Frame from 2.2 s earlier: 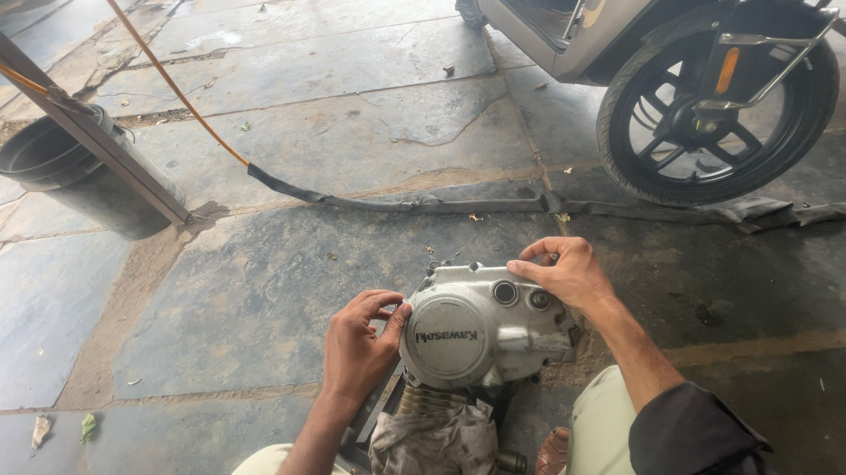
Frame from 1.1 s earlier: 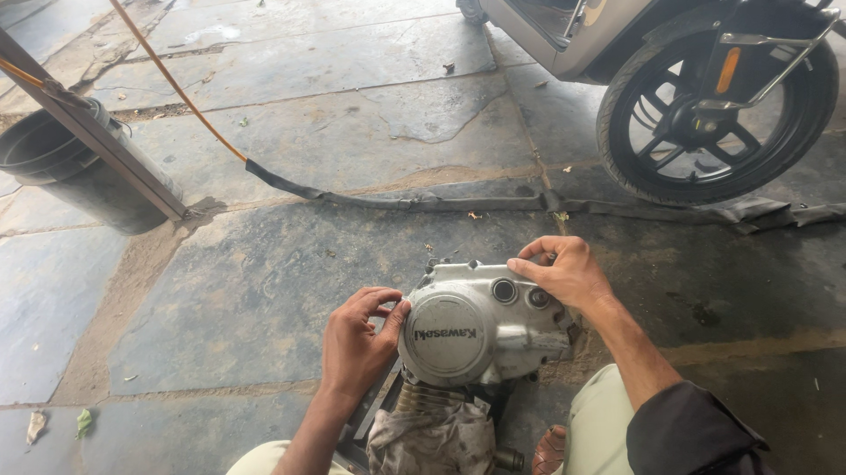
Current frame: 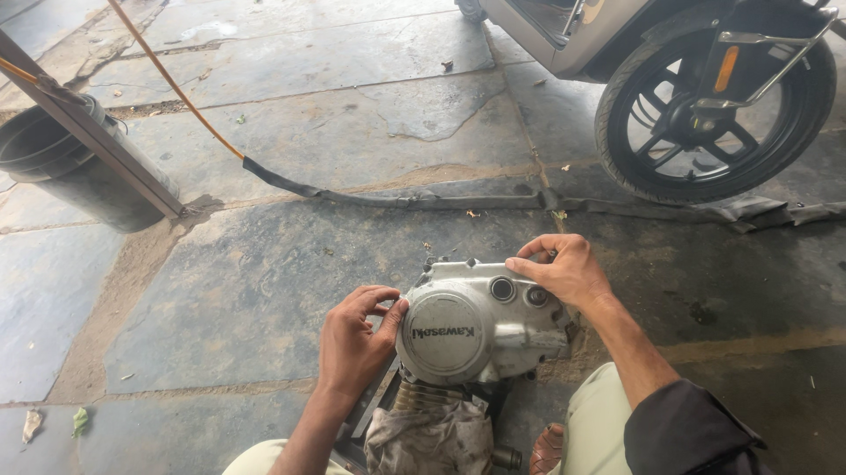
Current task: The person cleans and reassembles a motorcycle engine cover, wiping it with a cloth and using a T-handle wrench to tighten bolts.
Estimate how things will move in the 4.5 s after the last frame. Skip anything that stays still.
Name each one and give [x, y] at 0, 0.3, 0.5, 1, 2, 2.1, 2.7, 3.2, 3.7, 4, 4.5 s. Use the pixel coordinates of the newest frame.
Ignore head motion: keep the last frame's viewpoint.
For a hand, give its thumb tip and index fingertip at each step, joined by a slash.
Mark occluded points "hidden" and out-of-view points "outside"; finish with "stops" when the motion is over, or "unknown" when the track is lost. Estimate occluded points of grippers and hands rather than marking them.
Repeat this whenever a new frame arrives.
left hand: [404, 306]/[400, 297] [403, 307]/[400, 297] [404, 306]/[401, 298] [404, 307]/[402, 298] [403, 307]/[402, 299] [403, 307]/[402, 298] [409, 296]/[406, 290] [441, 272]/[444, 265] [437, 276]/[431, 275] [442, 269]/[425, 273] [489, 265]/[476, 263]
right hand: [512, 267]/[522, 262] [513, 267]/[520, 255] [512, 268]/[514, 261] [514, 270]/[514, 260] [513, 269]/[512, 256] [511, 269]/[519, 253] [530, 250]/[535, 245] [553, 262]/[561, 258] [557, 268]/[565, 265] stops

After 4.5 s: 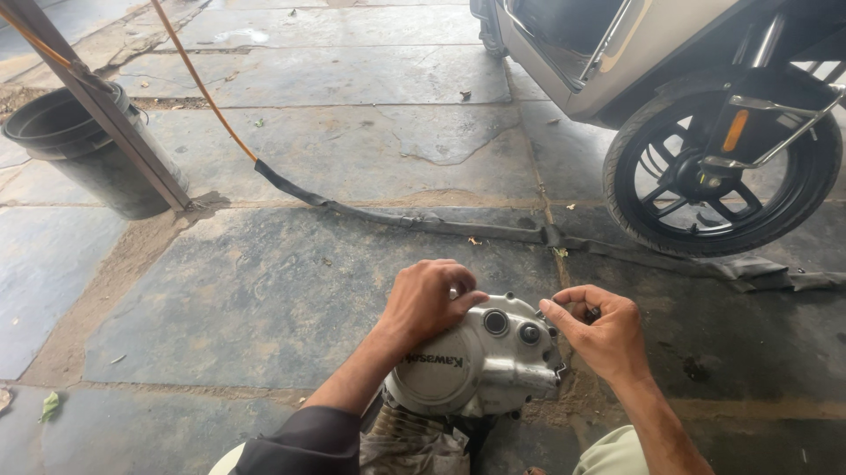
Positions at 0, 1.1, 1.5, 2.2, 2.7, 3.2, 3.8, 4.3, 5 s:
left hand: [482, 294]/[470, 290] [476, 293]/[472, 282] [470, 289]/[466, 291] [462, 294]/[468, 289] [464, 294]/[467, 293] [462, 293]/[467, 289] [466, 293]/[462, 292] stops

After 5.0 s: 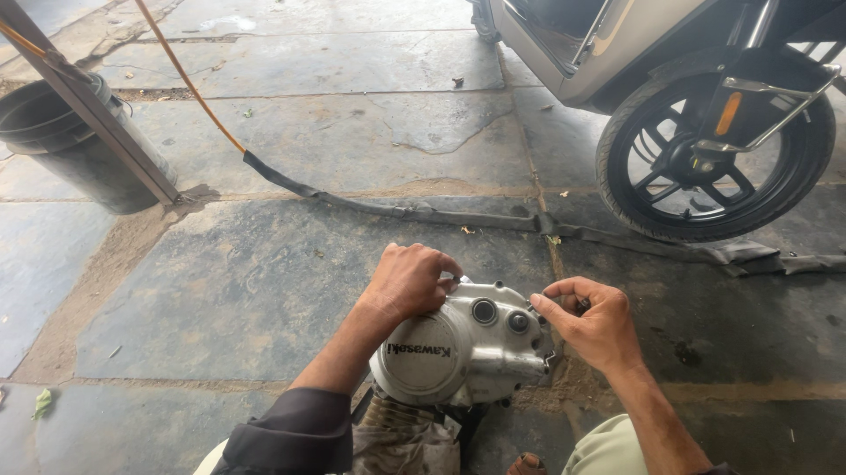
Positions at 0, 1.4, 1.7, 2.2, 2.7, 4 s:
left hand: [458, 288]/[460, 282] [457, 289]/[455, 273] [452, 287]/[444, 289] [452, 287]/[444, 285] [457, 287]/[453, 269] [461, 278]/[453, 283]

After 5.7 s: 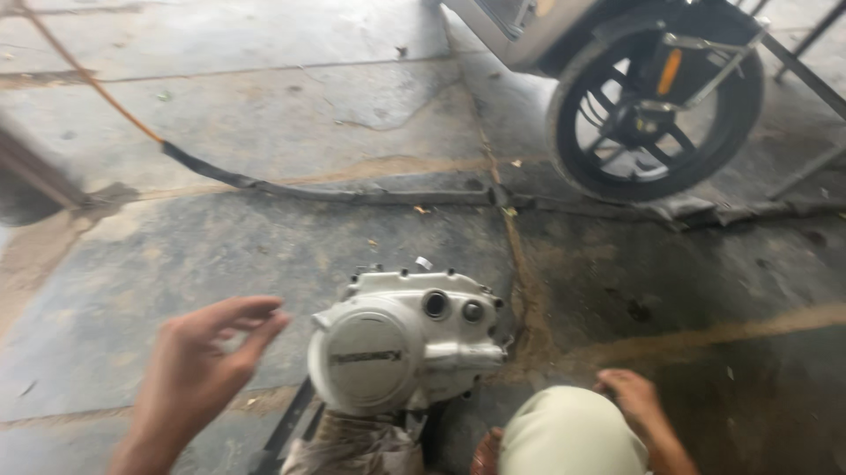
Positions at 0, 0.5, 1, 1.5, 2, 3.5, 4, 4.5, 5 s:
right hand: [605, 373]/[599, 375] [592, 444]/[594, 430] [641, 380]/[649, 370] [363, 439]/[372, 427] [386, 456]/[372, 432] [383, 444]/[380, 431] stops

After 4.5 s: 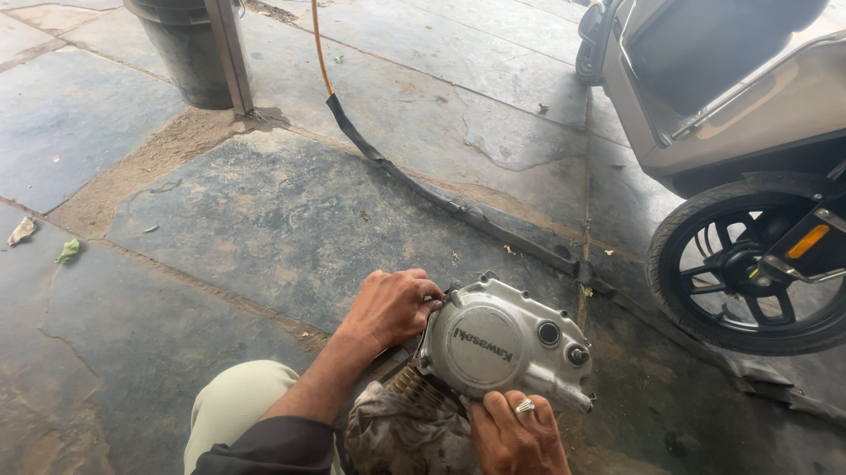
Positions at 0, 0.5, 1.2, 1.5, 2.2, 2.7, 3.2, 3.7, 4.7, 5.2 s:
right hand: [477, 416]/[476, 405] [477, 415]/[474, 406] [476, 413]/[477, 407] [476, 413]/[477, 409] [477, 416]/[474, 407] [477, 413]/[476, 405] [478, 415]/[477, 405] [538, 425]/[554, 424] outside outside

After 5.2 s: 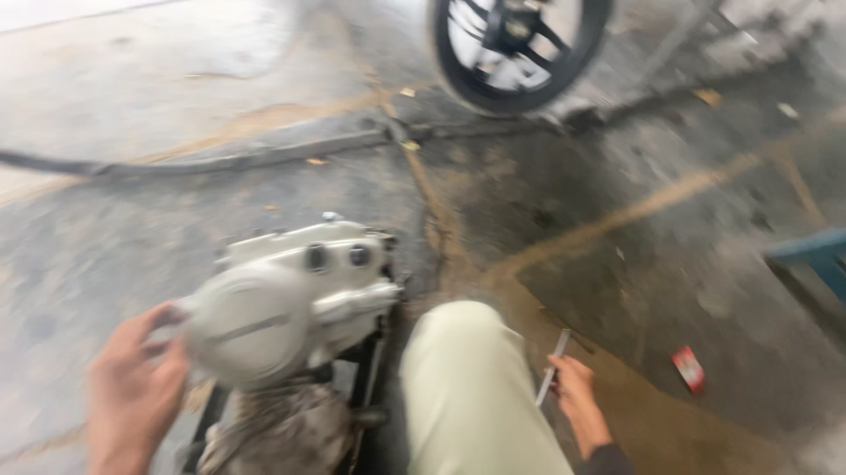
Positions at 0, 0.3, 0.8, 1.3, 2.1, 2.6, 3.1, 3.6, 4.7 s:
metal T-handle wrench: [554, 365] [620, 239] [21, 287] [139, 268] [111, 294] [90, 297] [101, 315] [74, 346] [97, 340]
left hand: [177, 336]/[168, 309] [163, 351]/[153, 327] [138, 363]/[138, 331] [166, 349]/[170, 319] [132, 334]/[121, 300] [151, 323]/[139, 303] [163, 324]/[156, 304] [159, 330]/[131, 310] [157, 334]/[138, 308]
right hand: [550, 352]/[549, 352] [648, 245]/[655, 241] [20, 336]/[9, 314] [53, 337]/[56, 319] [56, 347]/[50, 321] [62, 345]/[30, 314] [53, 350]/[30, 321] [55, 383]/[31, 356] [79, 365]/[47, 340]

